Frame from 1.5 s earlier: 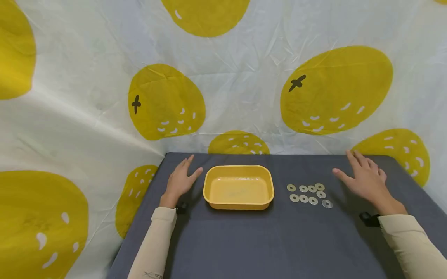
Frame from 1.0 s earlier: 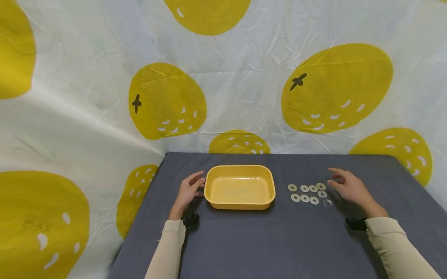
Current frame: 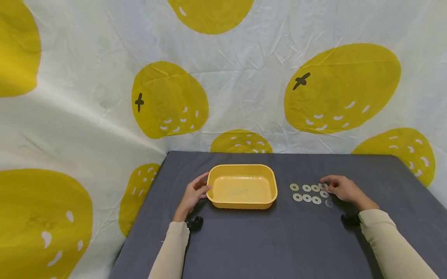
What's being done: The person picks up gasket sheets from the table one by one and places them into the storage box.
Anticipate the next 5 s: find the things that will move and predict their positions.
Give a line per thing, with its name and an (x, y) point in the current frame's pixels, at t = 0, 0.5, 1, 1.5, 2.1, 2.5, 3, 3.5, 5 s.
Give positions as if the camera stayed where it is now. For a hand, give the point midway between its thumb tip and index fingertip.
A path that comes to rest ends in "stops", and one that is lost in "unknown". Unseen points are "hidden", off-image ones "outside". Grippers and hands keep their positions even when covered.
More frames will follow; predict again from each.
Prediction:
round metal gasket: (323, 186) (324, 185) (325, 185) (327, 184) (327, 177) (316, 174) (303, 171) (289, 168) (245, 173)
right hand: (329, 187) (330, 186) (333, 186) (333, 184) (332, 177) (321, 175) (308, 172) (294, 169) (251, 173)

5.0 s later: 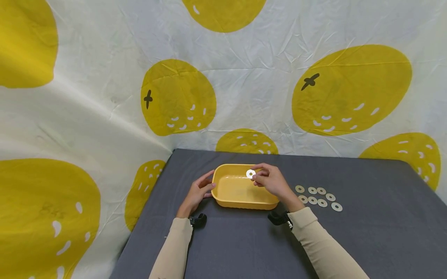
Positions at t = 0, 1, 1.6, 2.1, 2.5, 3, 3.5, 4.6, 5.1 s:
round metal gasket: (251, 174) (234, 176) (226, 176) (225, 178) (226, 183) stops
right hand: (257, 174) (239, 175) (230, 175) (230, 176) (231, 181) (232, 183) (232, 175) (324, 178) (339, 192)

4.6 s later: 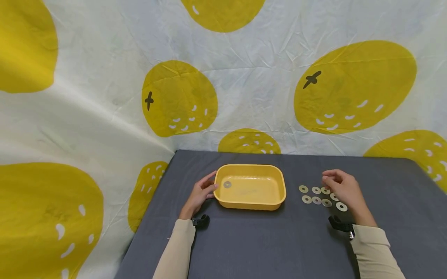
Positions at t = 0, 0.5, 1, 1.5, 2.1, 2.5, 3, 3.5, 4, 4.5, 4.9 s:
round metal gasket: (335, 197) (335, 197) (334, 196) (334, 197) (334, 194) (335, 187) (330, 179) (311, 174) (290, 178) (274, 183) (263, 182)
right hand: (328, 177) (344, 192) (343, 198) (342, 198) (340, 195) (340, 187) (335, 179) (317, 175) (296, 178) (280, 183) (268, 182)

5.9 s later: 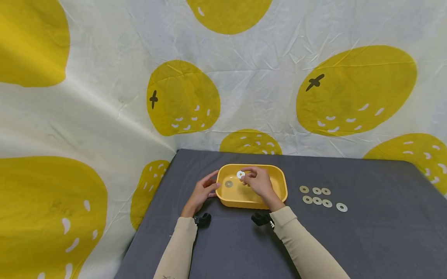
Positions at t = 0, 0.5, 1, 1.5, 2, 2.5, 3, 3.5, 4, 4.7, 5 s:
round metal gasket: (241, 175) (237, 178) (238, 183) stops
right hand: (246, 175) (242, 179) (242, 183) (243, 184) (245, 174) (278, 171) (321, 179) (342, 192) (346, 208) stops

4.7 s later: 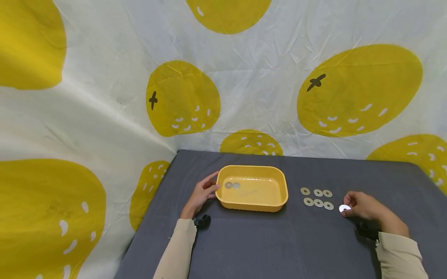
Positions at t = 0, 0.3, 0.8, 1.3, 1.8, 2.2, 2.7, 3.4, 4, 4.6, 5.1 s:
round metal gasket: (344, 208) (346, 209) (342, 194) (333, 185) (321, 180) (309, 179) (299, 180) (283, 182) (263, 178) (249, 175) (243, 173)
right hand: (351, 210) (348, 211) (347, 196) (337, 187) (325, 182) (315, 181) (304, 182) (287, 183) (267, 180) (253, 175) (248, 173)

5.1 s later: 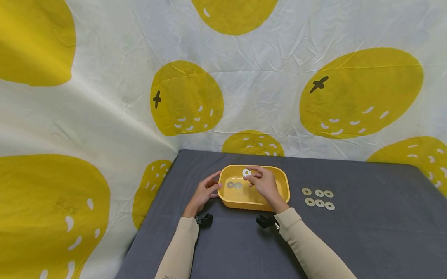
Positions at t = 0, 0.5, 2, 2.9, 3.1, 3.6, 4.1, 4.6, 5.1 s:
round metal gasket: (247, 173) (245, 175) (247, 184) stops
right hand: (251, 173) (250, 174) (250, 184) (251, 174) (256, 170) (306, 173) (330, 178) (337, 189) (336, 193)

